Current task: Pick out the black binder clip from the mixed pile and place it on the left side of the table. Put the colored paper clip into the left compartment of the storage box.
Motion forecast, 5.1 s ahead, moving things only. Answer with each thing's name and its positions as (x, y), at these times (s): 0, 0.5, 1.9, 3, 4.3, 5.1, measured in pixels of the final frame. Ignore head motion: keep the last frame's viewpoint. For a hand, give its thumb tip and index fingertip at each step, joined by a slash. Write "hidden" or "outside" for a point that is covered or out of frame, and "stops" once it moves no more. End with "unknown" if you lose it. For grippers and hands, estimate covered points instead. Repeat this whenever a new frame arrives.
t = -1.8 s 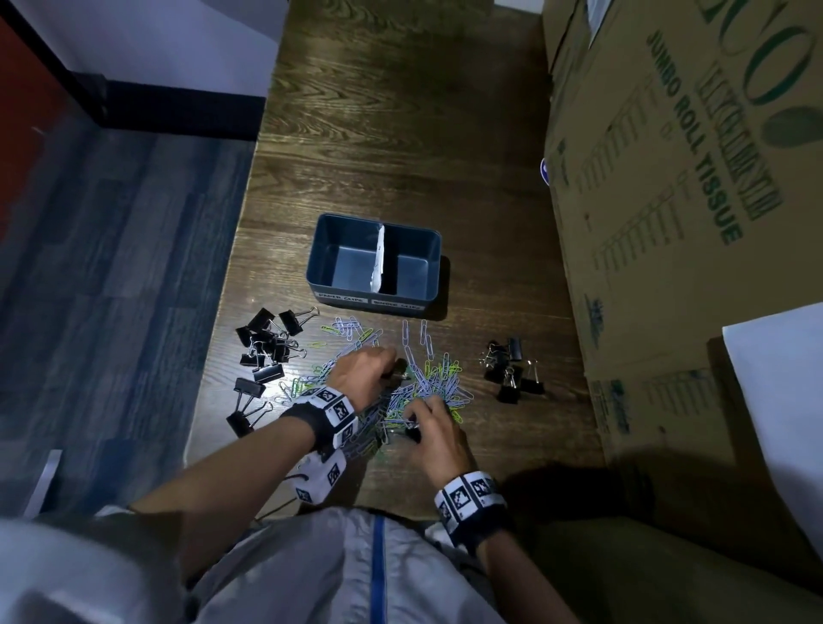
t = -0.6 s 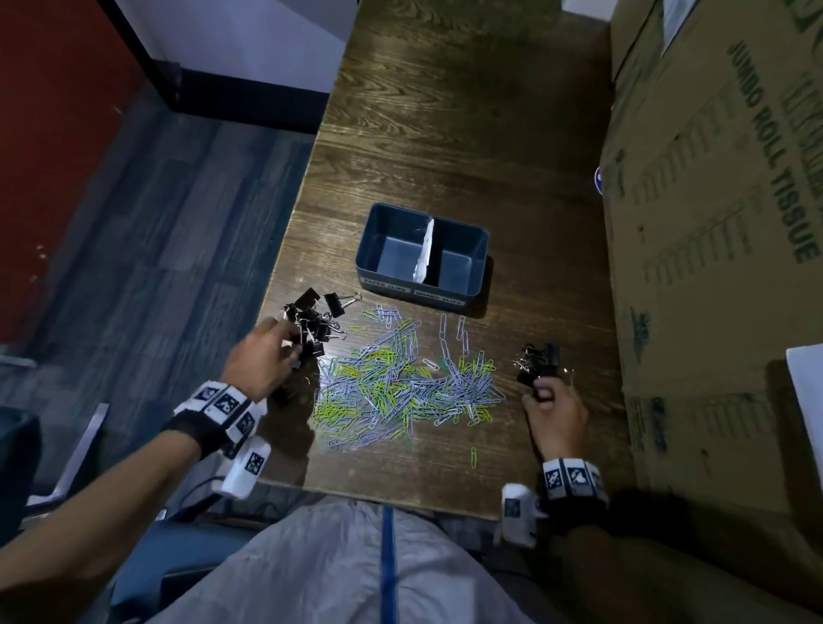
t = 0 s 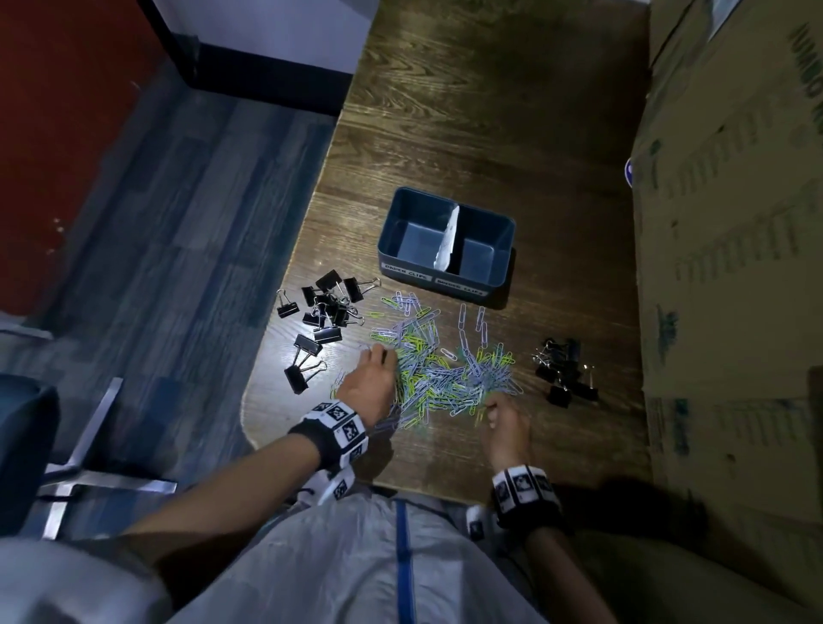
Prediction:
left hand: (379, 388)/(393, 355) (348, 438)/(343, 372) (415, 371)/(404, 319) (449, 347)/(440, 318) (383, 409)/(387, 387) (395, 397)/(394, 399)
right hand: (483, 430)/(481, 408) (462, 439)/(484, 401) (460, 388)/(491, 352) (439, 351)/(446, 321) (470, 425)/(475, 383) (458, 406)/(470, 372)

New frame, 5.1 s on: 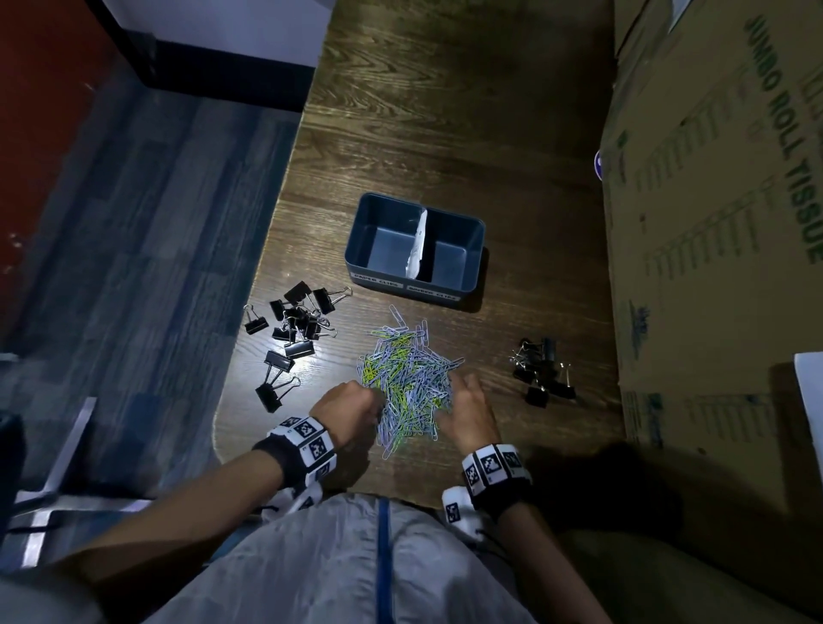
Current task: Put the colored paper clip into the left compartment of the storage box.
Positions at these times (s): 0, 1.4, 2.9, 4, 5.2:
left hand: (371, 410)/(370, 411) (385, 380)/(399, 360) (393, 408)/(394, 357) (376, 390)/(396, 377) (361, 357)/(366, 321)
right hand: (437, 414)/(448, 377) (449, 390)/(444, 355) (431, 271)/(423, 276) (428, 389)/(426, 362) (419, 267)/(414, 252)

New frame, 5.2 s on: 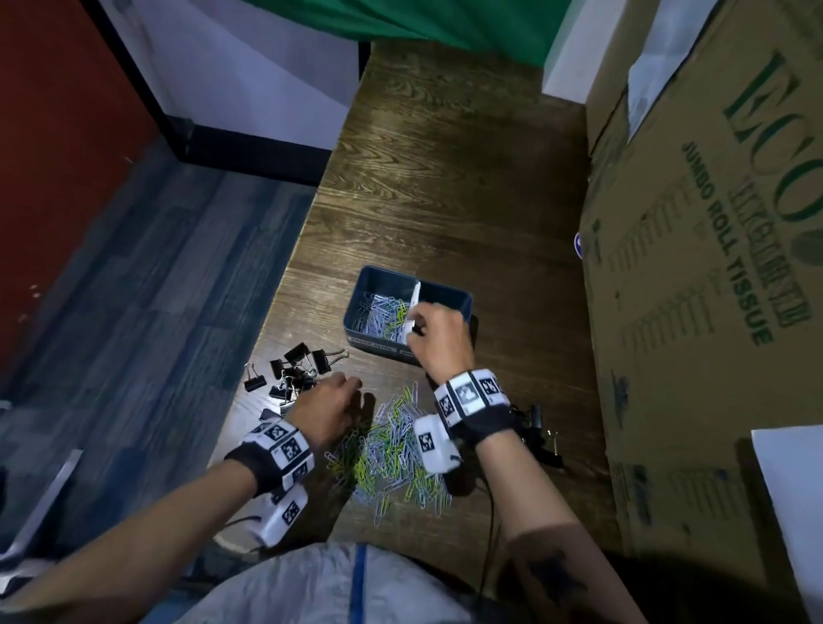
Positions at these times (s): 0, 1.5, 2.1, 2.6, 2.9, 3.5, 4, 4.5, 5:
left hand: (353, 418)/(359, 384) (387, 298)/(390, 286) (351, 427)/(350, 408) (363, 481)/(389, 414) (375, 457)/(391, 427) (365, 387)/(372, 390) (369, 330)/(377, 323) (391, 435)/(383, 386) (371, 464)/(402, 420)
right hand: (410, 335)/(406, 321) (436, 409)/(432, 413) (405, 316)/(405, 298) (415, 502)/(427, 426) (413, 473)/(416, 429) (438, 453)/(432, 443) (425, 378)/(423, 375) (403, 339)/(403, 320) (415, 488)/(418, 424)

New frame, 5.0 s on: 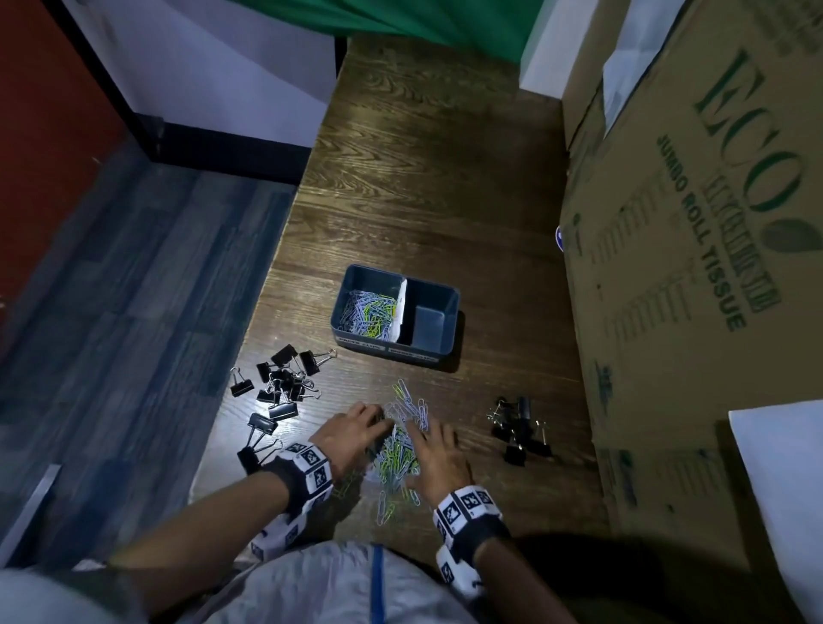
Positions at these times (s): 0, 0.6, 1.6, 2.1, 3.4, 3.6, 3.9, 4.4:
left hand: (364, 463)/(394, 417) (345, 425)/(360, 419) (339, 410)/(349, 394) (356, 477)/(355, 413) (384, 313)/(383, 294) (366, 347)/(368, 343) (369, 423)/(364, 393) (370, 471)/(399, 422)
right hand: (409, 483)/(410, 421) (420, 446)/(416, 435) (388, 310)/(386, 289) (410, 493)/(422, 420) (406, 386)/(402, 389) (400, 310)/(391, 313) (388, 322)/(388, 301) (404, 493)/(407, 431)

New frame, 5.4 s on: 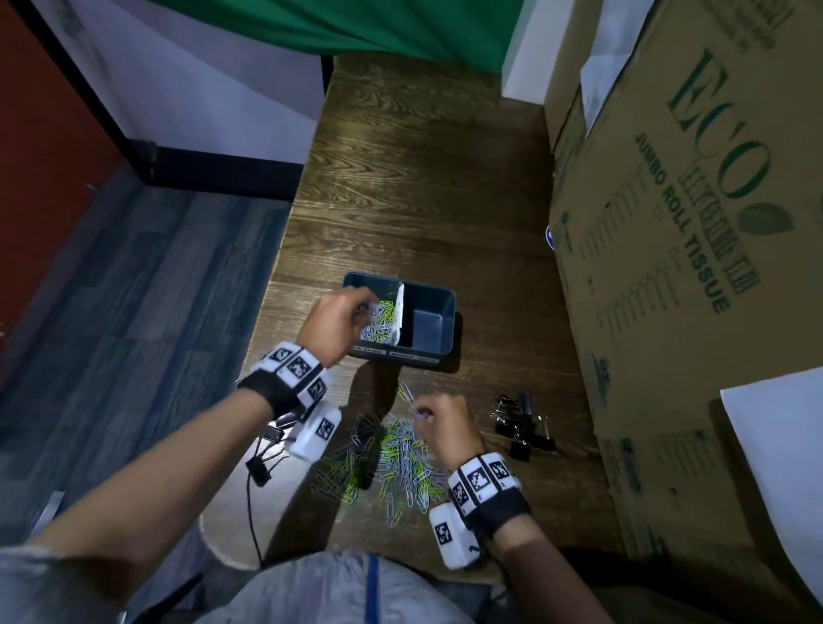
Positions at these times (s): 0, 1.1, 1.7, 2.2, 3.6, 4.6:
pile of colored paper clips: (390, 463) (397, 460) (396, 454) (396, 447) (401, 455) (392, 452)
left hand: (371, 320)/(377, 306) (335, 502)/(350, 447) (381, 484)/(367, 419) (363, 449)/(375, 435) (384, 482)/(376, 415) (359, 431)/(368, 425)
right hand: (417, 421)/(410, 421) (450, 513)/(455, 449) (414, 494)/(429, 426) (429, 450)/(414, 426) (388, 361)/(387, 346) (426, 447)/(416, 441)

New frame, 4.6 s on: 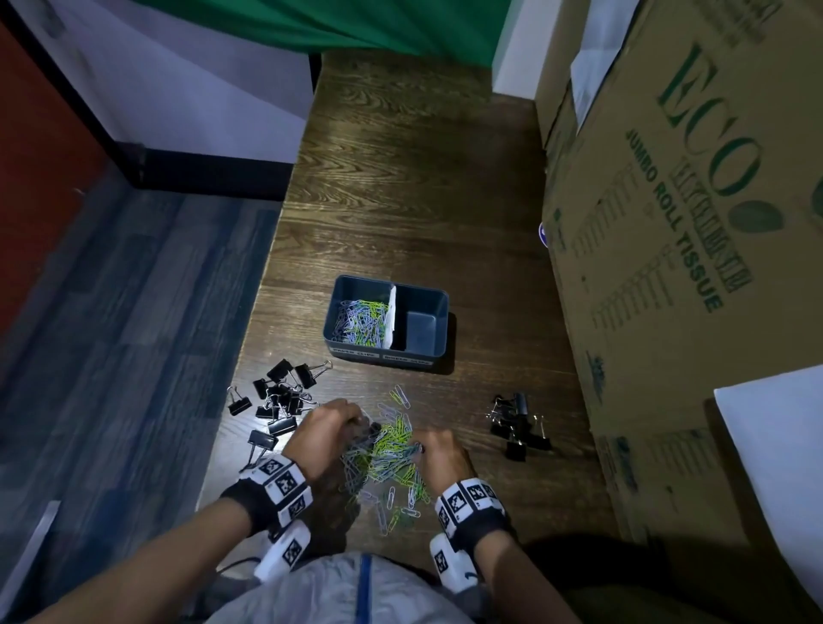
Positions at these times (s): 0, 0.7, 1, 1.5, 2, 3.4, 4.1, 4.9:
pile of colored paper clips: (387, 457) (387, 459) (387, 459) (396, 457) (388, 456) (396, 458) (406, 470) (389, 461)
left hand: (353, 436)/(362, 430) (340, 394)/(353, 384) (348, 461)/(346, 430) (380, 501)/(380, 438) (352, 458)/(357, 457) (355, 450)/(362, 422) (416, 445)/(410, 398) (356, 456)/(375, 435)
right hand: (421, 451)/(411, 445) (391, 346)/(379, 346) (383, 348)/(382, 324) (406, 515)/(413, 440) (416, 463)/(399, 450) (376, 295)/(371, 287) (414, 500)/(432, 434) (414, 463)/(404, 437)

